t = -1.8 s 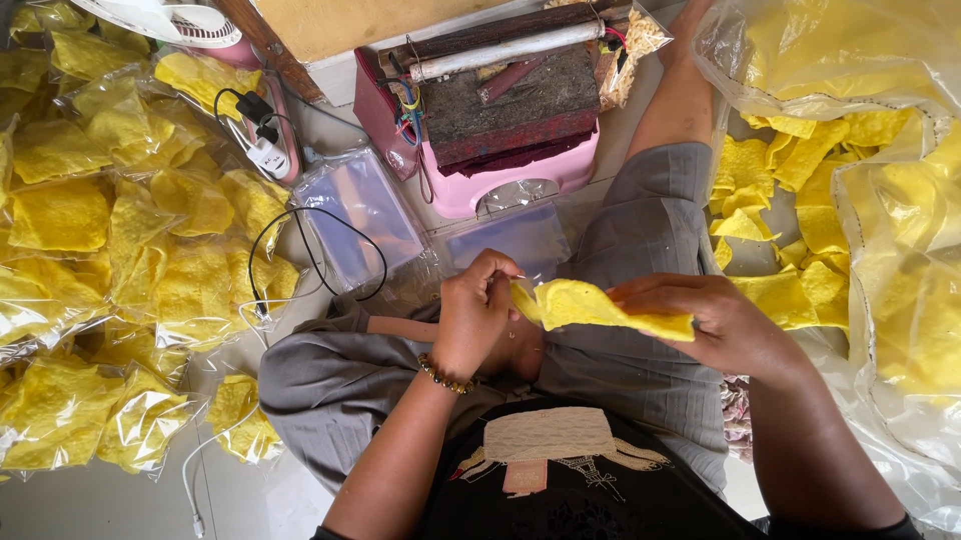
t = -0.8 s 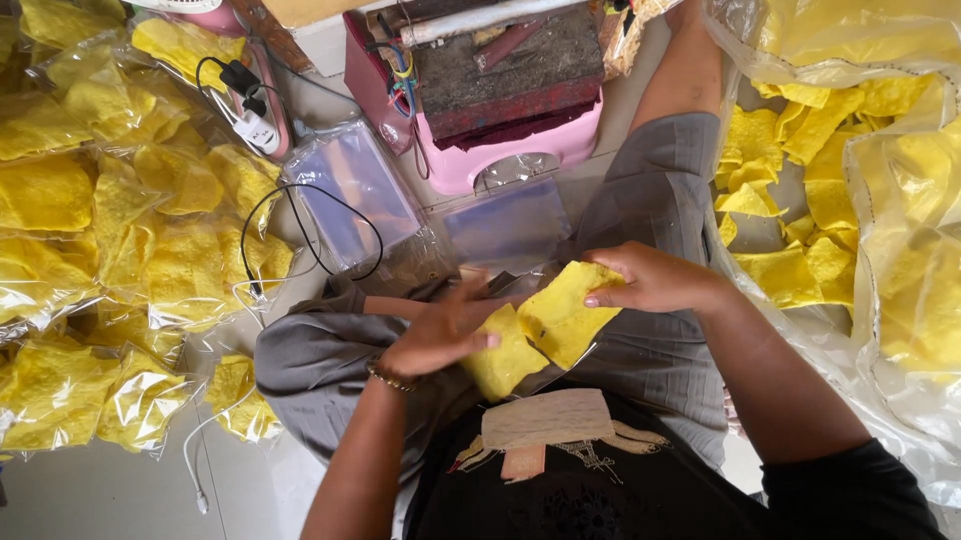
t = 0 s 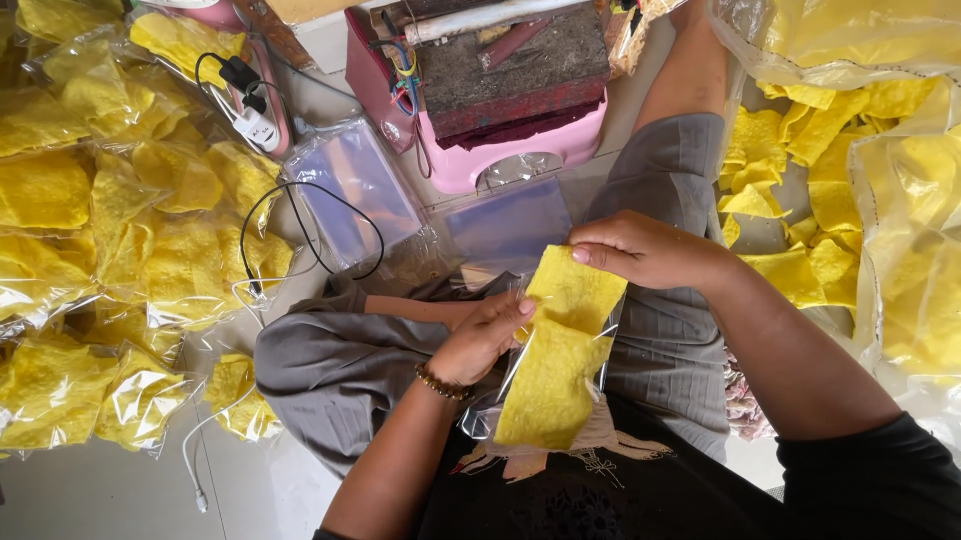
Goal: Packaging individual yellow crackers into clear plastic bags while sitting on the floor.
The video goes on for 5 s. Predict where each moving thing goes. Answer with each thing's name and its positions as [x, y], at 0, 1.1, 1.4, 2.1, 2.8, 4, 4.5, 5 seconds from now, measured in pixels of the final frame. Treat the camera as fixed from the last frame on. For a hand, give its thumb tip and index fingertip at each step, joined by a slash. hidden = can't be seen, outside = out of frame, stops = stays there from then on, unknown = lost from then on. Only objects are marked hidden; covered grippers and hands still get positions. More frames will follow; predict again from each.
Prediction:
clear plastic bag with yellow cracker: [547, 384] [561, 370] [552, 362] [559, 337] [546, 298] [532, 103] [530, 97] [522, 119]
flat yellow cracker: [575, 295] [570, 335] [555, 350] [561, 322] [546, 298] [530, 91] [528, 86] [518, 114]
left hand: [513, 316]/[543, 328] [546, 349]/[542, 291] [537, 317]/[535, 270] [543, 312]/[565, 275] [485, 271]/[499, 275] [465, 40]/[468, 47] [456, 39]/[458, 40] [460, 98]/[468, 104]
right hand: [580, 244]/[551, 246] [604, 290]/[579, 296] [583, 319]/[584, 316] [600, 285]/[594, 286] [625, 257]/[627, 273] [581, 10]/[583, 19] [583, 1]/[583, 6] [600, 53]/[607, 37]

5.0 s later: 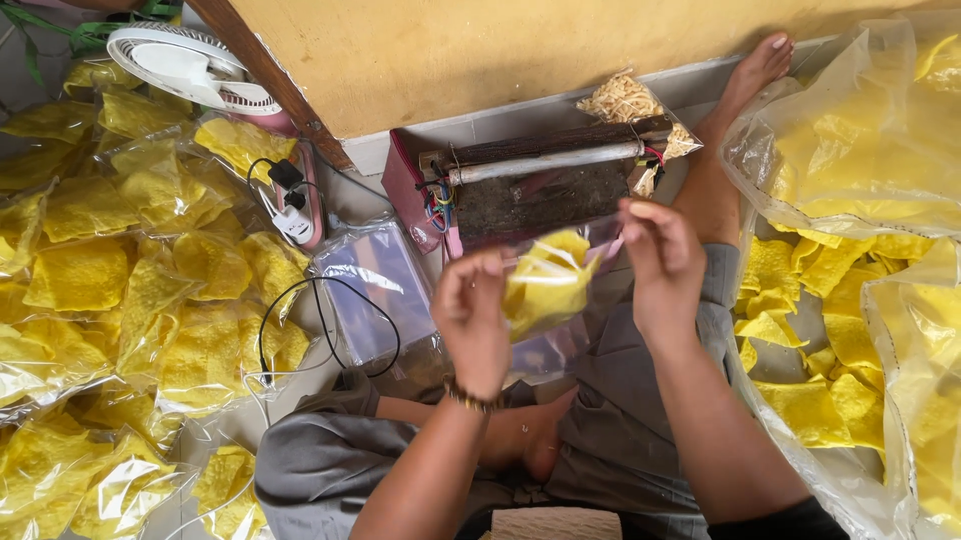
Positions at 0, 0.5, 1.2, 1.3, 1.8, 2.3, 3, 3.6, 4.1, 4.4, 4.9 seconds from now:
clear plastic bag with yellow cracker: [551, 278] [573, 476] outside outside outside hidden hidden hidden hidden hidden hidden
flat yellow cracker: [548, 273] [573, 472] outside outside outside hidden hidden hidden hidden hidden hidden
clear plastic bag: hidden hidden hidden hidden hidden hidden [460, 356] [463, 360] [436, 401] [469, 393] [542, 426]
curved yellow cracker: hidden hidden hidden hidden hidden hidden hidden hidden [865, 347] [831, 347] [591, 382]
left hand: [496, 259]/[503, 264] [505, 480]/[518, 468] outside outside outside [108, 430]/[136, 368] [515, 376]/[483, 338] [460, 368]/[451, 332] [420, 367]/[424, 361] [468, 406]/[465, 384] [512, 413]/[526, 390]
right hand: [626, 226]/[632, 210] [619, 453]/[618, 409] outside outside outside/[513, 532] [701, 381]/[698, 354] [883, 386]/[905, 359] [809, 372]/[832, 346] [874, 375]/[886, 370] [852, 379]/[868, 376] [613, 422]/[617, 406]

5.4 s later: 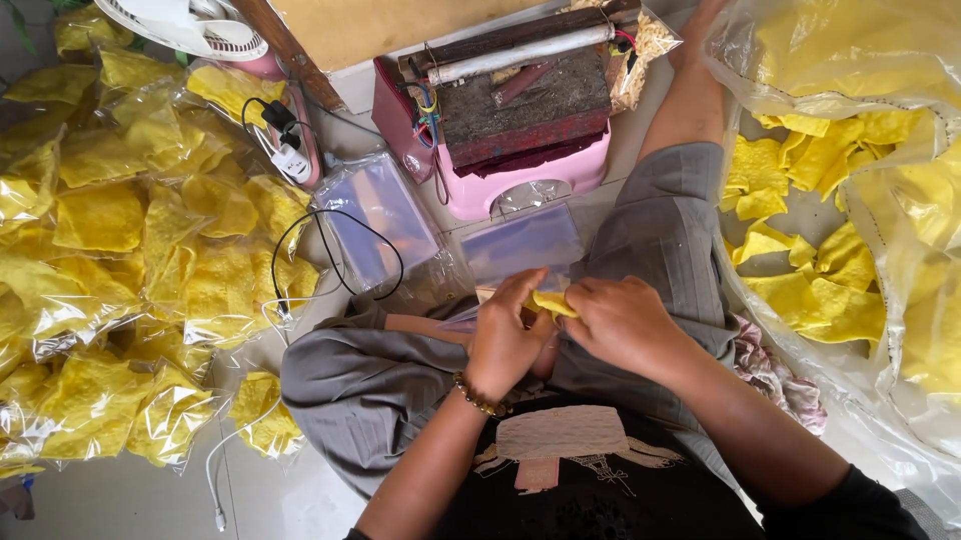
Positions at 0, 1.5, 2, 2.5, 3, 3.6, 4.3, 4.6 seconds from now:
clear plastic bag: [538, 303] [558, 334] [554, 352] [590, 377] [628, 299] [586, 332] [612, 311] [617, 310]
curved yellow cracker: [553, 303] [574, 294] [566, 339] [600, 339] [641, 292] [578, 340] [600, 318] [608, 321]
small yellow cracker: hidden hidden hidden hidden hidden [866, 271] [822, 240] [827, 220]
left hand: [542, 314]/[544, 267] [550, 263]/[543, 281] [573, 265]/[599, 247] [555, 260]/[578, 248] [588, 276]/[602, 255] [537, 337]/[560, 299] [582, 318]/[590, 272] [591, 317]/[597, 276]
right hand: [572, 321]/[580, 311] [732, 327]/[734, 316] [610, 322]/[594, 301] [641, 319]/[636, 323] [695, 290]/[693, 298] [706, 294]/[702, 295] [865, 245]/[872, 236] [854, 248]/[877, 228]

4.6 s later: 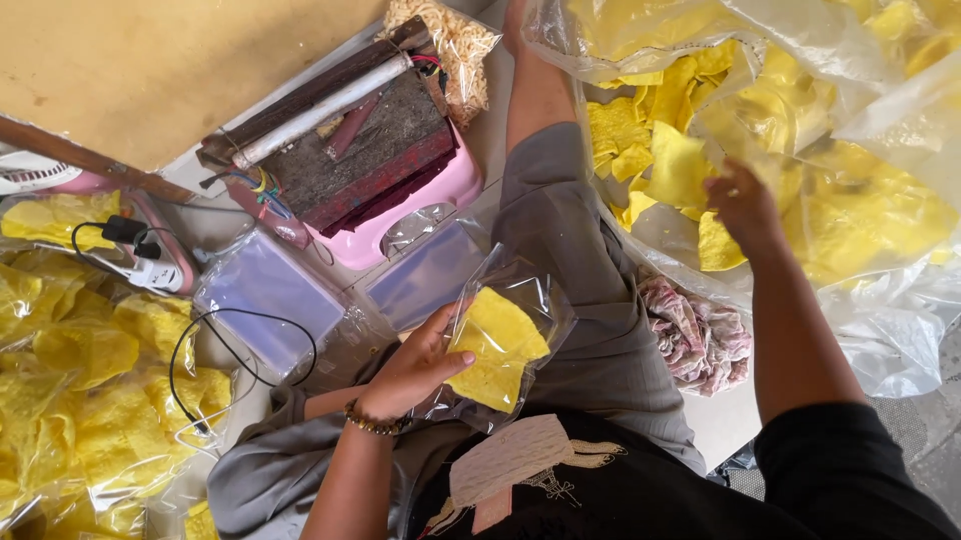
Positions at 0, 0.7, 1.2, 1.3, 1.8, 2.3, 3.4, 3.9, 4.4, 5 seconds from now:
clear plastic bag: [503, 333] [501, 315] [507, 347] [508, 351] [490, 374] [471, 378] [455, 374] [440, 370] [437, 346] [370, 181]
curved yellow cracker: [495, 348] [494, 326] [496, 375] [503, 384] [486, 403] [478, 401] [455, 401] [441, 387] [439, 360] [375, 194]
wide yellow cracker: hidden [579, 242] [539, 307] [528, 321] [497, 336] [467, 340] [458, 376] [440, 374] [438, 349] [375, 183]
left hand: [473, 355]/[476, 304] [487, 346]/[469, 286] [506, 360]/[477, 314] [516, 365]/[481, 318] [493, 349]/[467, 328] [476, 404]/[454, 351] [444, 373]/[440, 335] [372, 390]/[377, 366] [363, 351]/[367, 338] [290, 165]/[300, 173]
right hand: [709, 187]/[723, 161] [627, 231]/[624, 185] [578, 293]/[549, 253] [558, 306]/[522, 265] [510, 317]/[489, 298] [490, 357]/[495, 349] [492, 329]/[491, 302] [514, 331]/[497, 324] [504, 303]/[491, 306] [402, 96]/[402, 95]

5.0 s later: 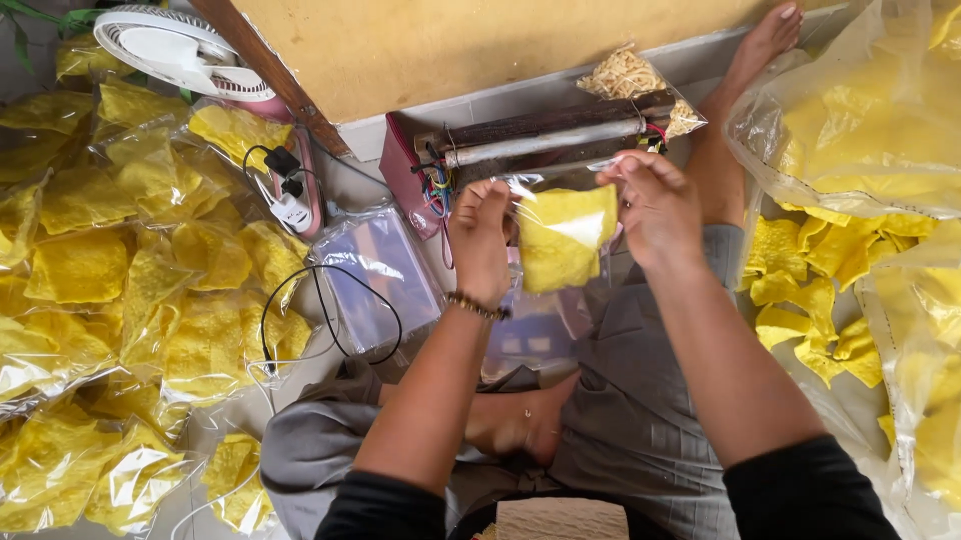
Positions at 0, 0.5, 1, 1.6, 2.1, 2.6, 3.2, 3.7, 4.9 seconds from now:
clear plastic bag: [562, 228] [556, 217] [551, 293] [568, 520] outside outside hidden hidden hidden
curved yellow cracker: [562, 241] [555, 229] [549, 298] [563, 526] outside outside hidden hidden hidden
wide yellow cracker: [566, 231] [556, 218] [552, 290] [568, 513] outside outside hidden hidden hidden
clear plastic bag: hidden hidden hidden hidden hidden hidden [475, 348] [503, 336] [544, 458]
wavy yellow cracker: hidden hidden hidden hidden hidden hidden [779, 260] [789, 235] [608, 395]
left hand: [503, 188]/[506, 198] [490, 169]/[490, 168] [513, 265]/[520, 269] outside outside outside [502, 347]/[484, 321] [485, 337]/[481, 316] [522, 414]/[545, 414]
right hand: [628, 162]/[625, 160] [606, 145]/[607, 148] [598, 244]/[595, 222] [660, 463]/[637, 424] outside [614, 464]/[583, 421] [812, 331]/[831, 311] [760, 263]/[766, 232] [646, 415]/[655, 373]

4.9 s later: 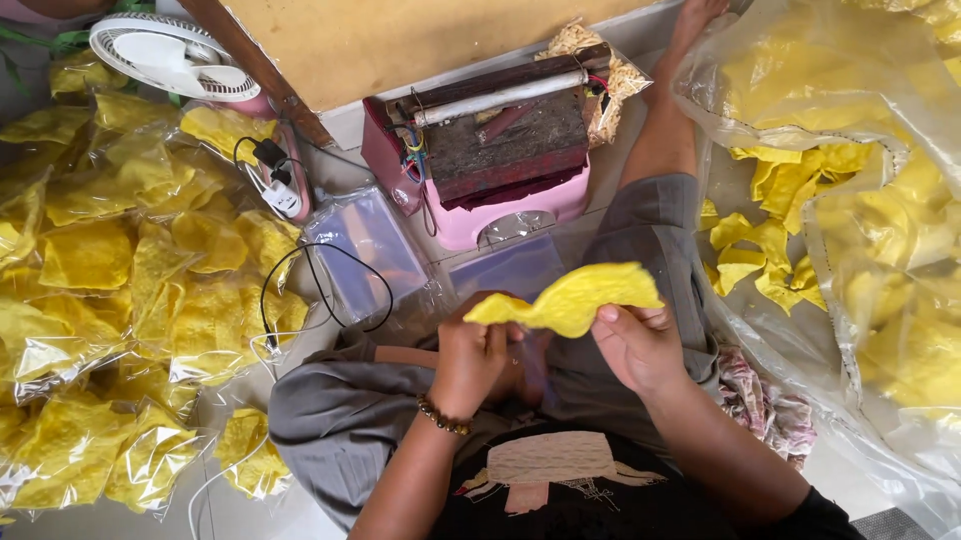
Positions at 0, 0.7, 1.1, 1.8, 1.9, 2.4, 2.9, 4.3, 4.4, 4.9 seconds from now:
clear plastic bag: [518, 345] [519, 315] [546, 293] [572, 280] [562, 301] [599, 322] [592, 352] [561, 360] [563, 371] [583, 381]
wavy yellow cracker: [574, 299] [570, 306] [545, 294] [559, 297] [556, 328] [589, 344] [579, 372] [554, 371] [555, 382] [573, 403]
squarish yellow cracker: hidden hidden hidden [798, 221] [784, 216] [742, 188] [678, 269] [621, 297] [611, 307] [608, 300]
left hand: [498, 314]/[516, 309] [502, 309]/[515, 281] [522, 309]/[532, 270] [541, 326]/[547, 294] [557, 323]/[532, 298] [585, 330]/[549, 273] [572, 351]/[563, 301] [555, 375]/[549, 294] [564, 376]/[556, 295] [577, 378]/[573, 317]
right hand: [607, 311]/[611, 271] [601, 304]/[589, 296] [578, 344]/[567, 308] [685, 253]/[674, 243] [742, 235]/[750, 216] [776, 230]/[770, 211] [735, 272]/[714, 284] [641, 306]/[687, 310] [625, 316]/[665, 313] [626, 287]/[626, 286]

